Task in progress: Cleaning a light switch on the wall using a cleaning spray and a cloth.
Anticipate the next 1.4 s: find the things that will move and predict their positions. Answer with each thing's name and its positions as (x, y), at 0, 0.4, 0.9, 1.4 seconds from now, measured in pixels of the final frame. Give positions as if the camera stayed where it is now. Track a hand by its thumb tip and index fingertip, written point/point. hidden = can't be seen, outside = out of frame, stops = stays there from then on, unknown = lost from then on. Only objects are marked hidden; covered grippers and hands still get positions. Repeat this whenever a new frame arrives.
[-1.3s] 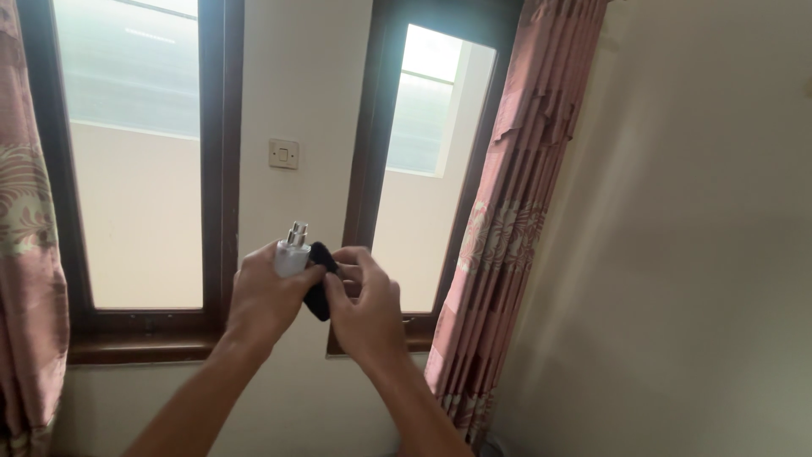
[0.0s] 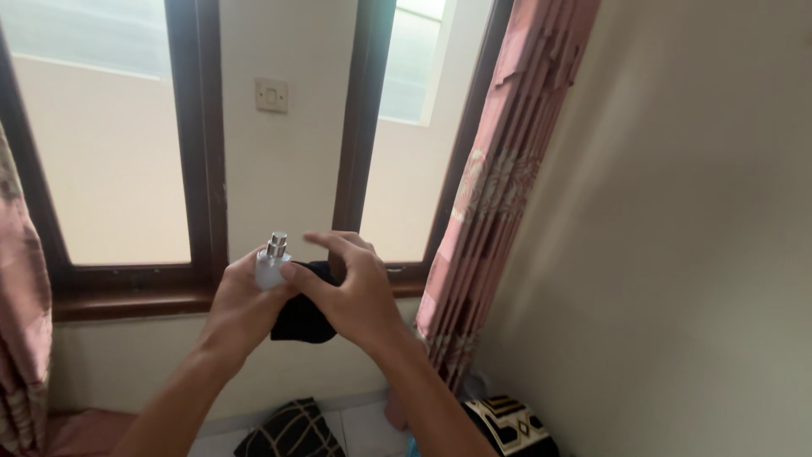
small spray bottle with silver nozzle: (272, 265) (291, 269) (302, 265) (324, 276)
black cloth: (303, 308) (313, 318) (304, 329) (271, 312)
left hand: (302, 274)/(301, 273) (315, 286)/(311, 276) (308, 292)/(295, 267) (251, 260)/(269, 287)
right hand: (290, 265)/(315, 234) (281, 284)/(302, 264) (298, 263)/(303, 255) (325, 255)/(317, 255)

